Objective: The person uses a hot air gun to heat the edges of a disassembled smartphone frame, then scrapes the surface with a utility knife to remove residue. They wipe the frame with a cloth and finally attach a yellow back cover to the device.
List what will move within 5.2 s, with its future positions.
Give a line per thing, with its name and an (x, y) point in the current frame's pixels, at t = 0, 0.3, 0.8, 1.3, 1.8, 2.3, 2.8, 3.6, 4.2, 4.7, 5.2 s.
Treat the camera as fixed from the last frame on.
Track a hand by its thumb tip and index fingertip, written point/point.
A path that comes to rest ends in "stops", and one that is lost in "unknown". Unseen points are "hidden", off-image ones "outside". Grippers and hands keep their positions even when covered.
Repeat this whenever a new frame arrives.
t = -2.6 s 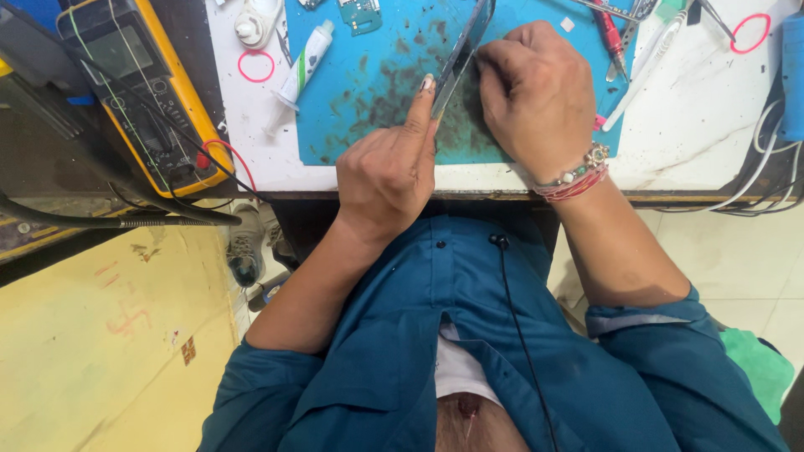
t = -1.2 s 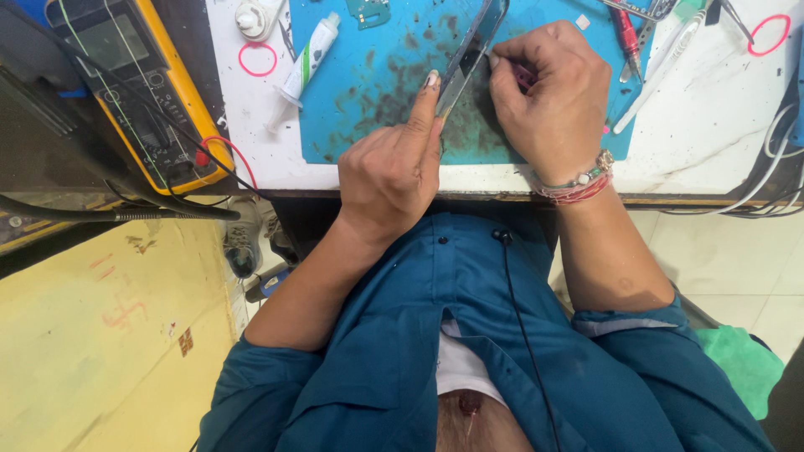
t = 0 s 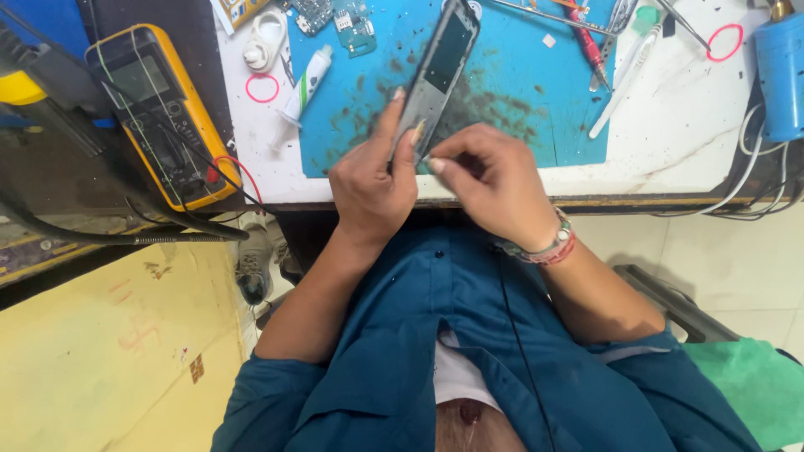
smartphone frame: (438, 73) (442, 71) (404, 105) (357, 96) (365, 102) (375, 107) (374, 110) (375, 111) (372, 107) (370, 108) (377, 118)
pink utility knife: hidden hidden hidden hidden (485, 134) (476, 156) (478, 159) (484, 130) (484, 141) (484, 123) (465, 186)
left hand: (411, 135)/(400, 92) (408, 139)/(390, 98) (356, 99)/(424, 62) (306, 144)/(368, 53) (325, 164)/(377, 67) (334, 171)/(381, 65) (339, 174)/(382, 69) (338, 171)/(383, 71) (335, 171)/(377, 70) (332, 168)/(378, 71) (341, 175)/(381, 70)
right hand: (439, 165)/(440, 157) (449, 150)/(441, 140) (442, 175)/(438, 166) (439, 131)/(435, 118) (425, 130)/(420, 120) (422, 151)/(419, 145) (422, 159)/(419, 151) (434, 127)/(425, 122) (431, 133)/(422, 131) (428, 119)/(423, 115) (415, 186)/(406, 178)

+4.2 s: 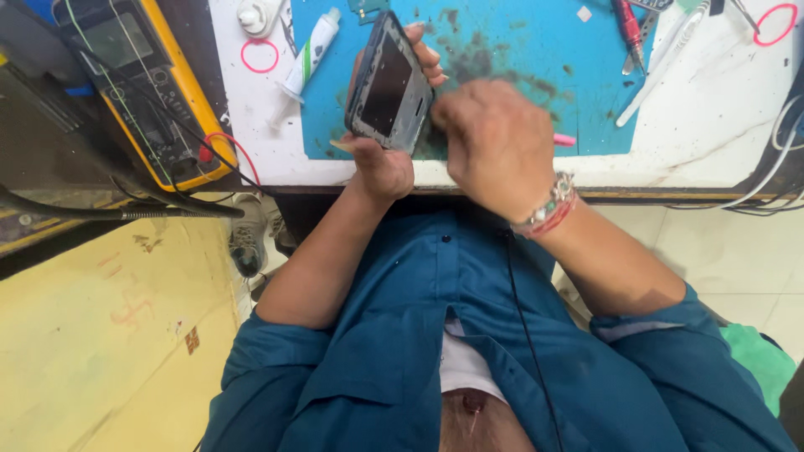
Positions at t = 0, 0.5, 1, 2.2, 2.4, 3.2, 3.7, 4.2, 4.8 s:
smartphone frame: (391, 85) (387, 85) (395, 97) (473, 156) (466, 155) stops
pink utility knife: (509, 128) (511, 108) (484, 176) (559, 76) (550, 81) (514, 98) (514, 100) (515, 98) (511, 112)
left hand: (349, 156)/(395, 41) (344, 152)/(396, 43) (356, 161)/(401, 42) (396, 144)/(464, 140) (414, 140)/(499, 166) (419, 140)/(495, 164) stops
right hand: (452, 116)/(442, 113) (449, 100)/(444, 96) (431, 174)/(421, 165) (506, 79)/(510, 64) (490, 67)/(499, 57) (453, 74)/(451, 62) (451, 84)/(447, 72) (450, 82)/(442, 73) (457, 116)/(441, 108)

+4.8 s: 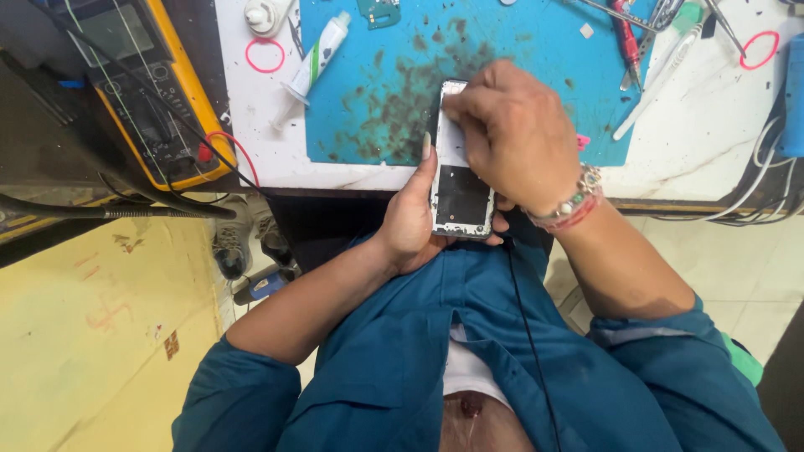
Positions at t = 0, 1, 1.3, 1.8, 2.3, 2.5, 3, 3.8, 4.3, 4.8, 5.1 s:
smartphone frame: (466, 161) (465, 159) (463, 157) (449, 136) (484, 193) (501, 187) (466, 164) stops
pink utility knife: (521, 123) (513, 196) (508, 201) (531, 194) (554, 188) (592, 112) (552, 105) (527, 113) (529, 110) stops
left hand: (423, 146)/(495, 174) (419, 149)/(478, 154) (418, 147)/(475, 153) (399, 140)/(484, 141) (449, 247)/(465, 135) (403, 138)/(508, 166) (419, 141)/(508, 186) stops
right hand: (466, 123)/(451, 116) (457, 213)/(439, 198) (457, 223)/(438, 211) (489, 191)/(497, 169) (542, 129)/(528, 109) (541, 111)/(527, 93) (495, 100)/(494, 64) (473, 110)/(458, 96) (474, 105)/(471, 96) (475, 89)/(471, 85) (476, 94)/(473, 95)

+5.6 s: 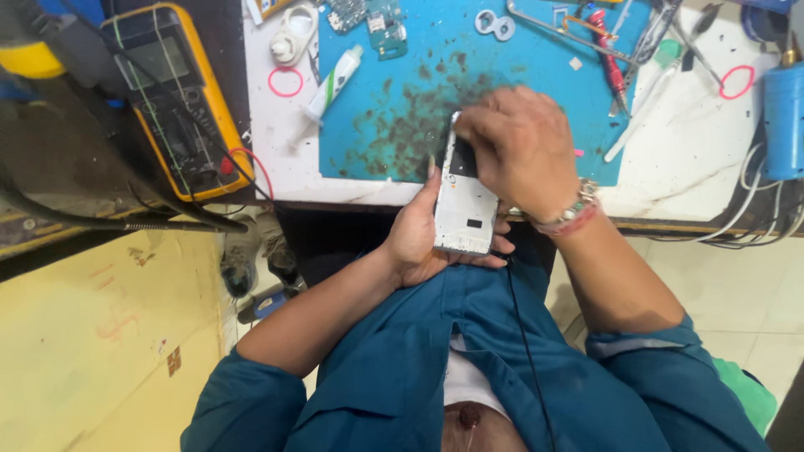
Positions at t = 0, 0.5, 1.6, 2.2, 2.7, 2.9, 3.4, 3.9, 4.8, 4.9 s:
smartphone frame: (470, 183) (473, 177) (479, 189) (471, 168) (464, 129) (483, 147) stops
pink utility knife: (521, 136) hidden (512, 224) (556, 164) (598, 107) stops
blue rotary tool with metal tip: (784, 121) (784, 121) (784, 121) (784, 121) (784, 121) (784, 121) (796, 112) (547, 225) (505, 211) (501, 213)
left hand: (428, 165)/(499, 198) (432, 164)/(492, 178) (439, 172)/(492, 187) (457, 183)/(485, 162) (499, 174)/(510, 147) (513, 197)/(530, 199) (420, 178)/(387, 109) (441, 178)/(414, 70) (447, 185)/(419, 84) (446, 187)/(420, 84)
right hand: (472, 138)/(460, 133) (473, 222)/(452, 212) (481, 271)/(445, 253) (550, 159)/(557, 152) (595, 120)/(595, 108) (727, 122)/(795, 84) (764, 145)/outside (530, 237)/(540, 196) (493, 220)/(518, 187) (492, 223)/(511, 195)

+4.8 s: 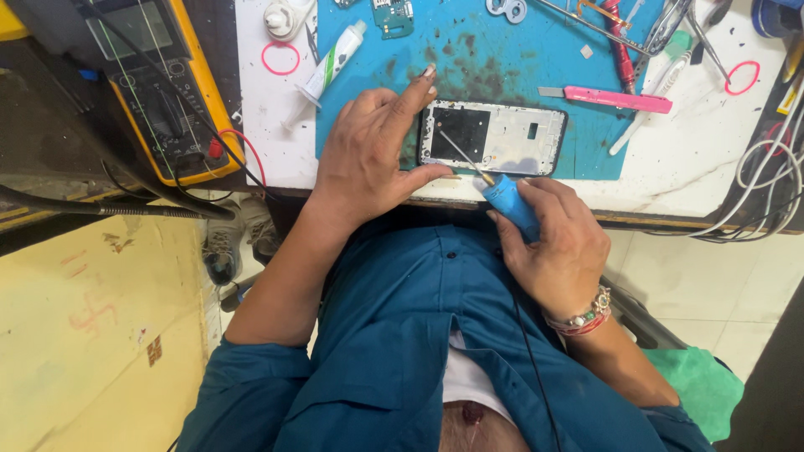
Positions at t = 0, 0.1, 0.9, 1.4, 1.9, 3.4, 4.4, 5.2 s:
blue rotary tool with metal tip: (514, 208) (510, 211) (516, 220) (520, 216) (566, 206) (603, 204) (596, 206) (613, 193)
left hand: (451, 178)/(428, 70) (450, 180)/(429, 71) (450, 181)/(429, 73) (452, 182)/(432, 75) (450, 180)/(433, 77) stops
right hand: (496, 216)/(524, 183) (495, 219)/(516, 191) (503, 229)/(518, 194) (511, 229)/(522, 194) (555, 217)/(564, 186) (588, 213)/(597, 183) (581, 216)/(589, 188) (590, 198)/(613, 176)

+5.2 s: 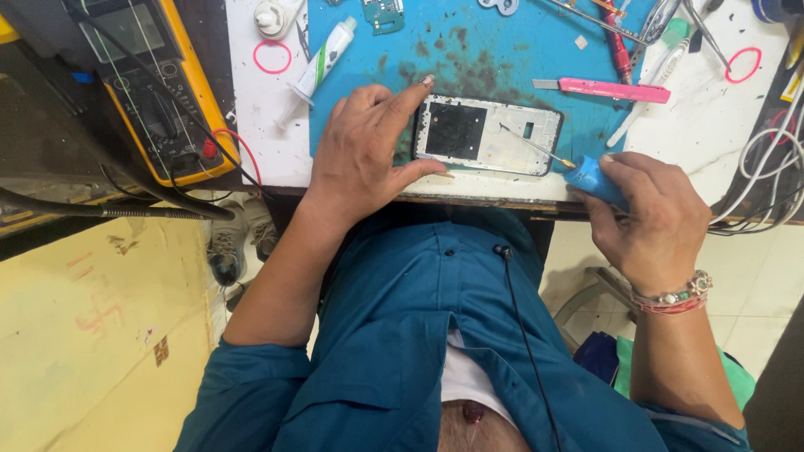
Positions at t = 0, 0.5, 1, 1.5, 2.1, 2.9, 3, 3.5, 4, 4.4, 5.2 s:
blue rotary tool with metal tip: (601, 185) (605, 177) (607, 165) (598, 161) (596, 162) (555, 152) (551, 150) (554, 152) (553, 151) (540, 151) (559, 160)
right hand: (587, 193)/(609, 170) (597, 188)/(611, 157) (599, 177)/(615, 151) (592, 175)/(604, 144) (591, 178)/(601, 144) (548, 163)/(562, 135) (544, 166)/(557, 136) (546, 166)/(559, 137) (545, 166)/(558, 135) (530, 166)/(546, 136) (555, 176)/(567, 147)

